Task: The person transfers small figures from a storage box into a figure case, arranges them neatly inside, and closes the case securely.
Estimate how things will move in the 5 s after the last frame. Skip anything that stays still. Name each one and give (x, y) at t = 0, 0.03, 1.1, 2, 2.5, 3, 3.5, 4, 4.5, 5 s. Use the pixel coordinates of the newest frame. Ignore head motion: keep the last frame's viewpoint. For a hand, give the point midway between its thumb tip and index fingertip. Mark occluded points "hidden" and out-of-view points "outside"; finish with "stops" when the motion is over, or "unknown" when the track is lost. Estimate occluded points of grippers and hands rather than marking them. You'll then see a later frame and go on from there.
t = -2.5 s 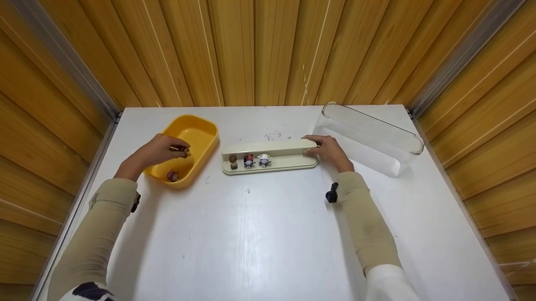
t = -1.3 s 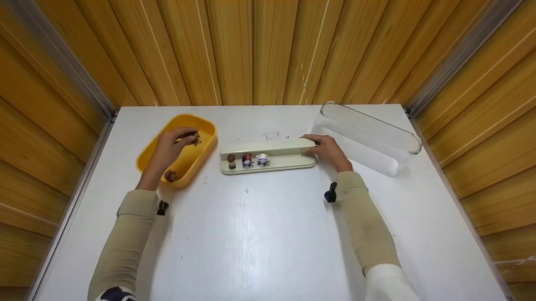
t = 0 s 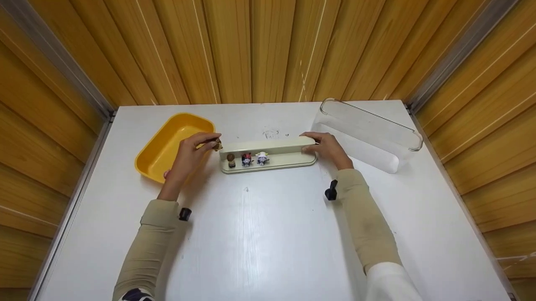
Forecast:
brown figurine: (218, 145) (218, 146) (237, 154) (248, 155) (253, 156) (260, 156) (259, 157) (268, 159) (272, 157) (277, 156)
left hand: (221, 142) (222, 143) (244, 150) (254, 152) (259, 152) (264, 154) (265, 155) (276, 158) (281, 157) (286, 157)

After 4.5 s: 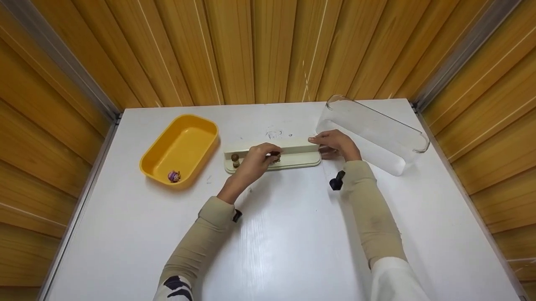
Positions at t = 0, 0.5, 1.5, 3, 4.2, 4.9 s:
left hand: (284, 157) (290, 157) (291, 159) (183, 164) (182, 180) (180, 174)

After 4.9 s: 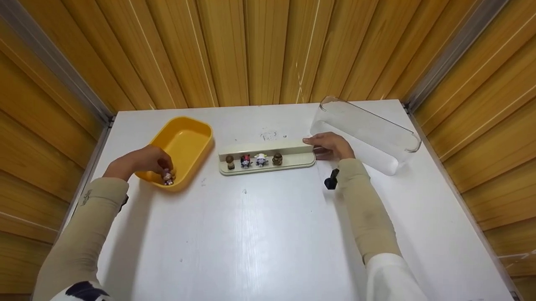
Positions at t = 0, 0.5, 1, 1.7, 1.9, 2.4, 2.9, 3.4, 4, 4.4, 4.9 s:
purple figurine: (167, 177) (172, 175) (173, 171) (172, 147) (178, 146) (192, 146) (203, 148) (212, 152) (228, 156) (241, 160) (260, 160)
left hand: (174, 176) (182, 180) (180, 175) (183, 151) (188, 150) (200, 150) (213, 151) (221, 156) (237, 161) (249, 164) (268, 165)

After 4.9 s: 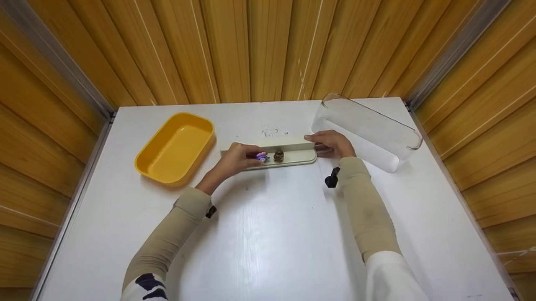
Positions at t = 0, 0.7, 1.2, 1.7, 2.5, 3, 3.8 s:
purple figurine: (261, 156) (286, 158) (298, 153) stops
left hand: (270, 161) (296, 160) (304, 156) (304, 154) (280, 142) (223, 144) (227, 146)
right hand: (312, 142) (311, 142) (312, 142) (312, 142) (312, 142) (312, 140) (311, 130)

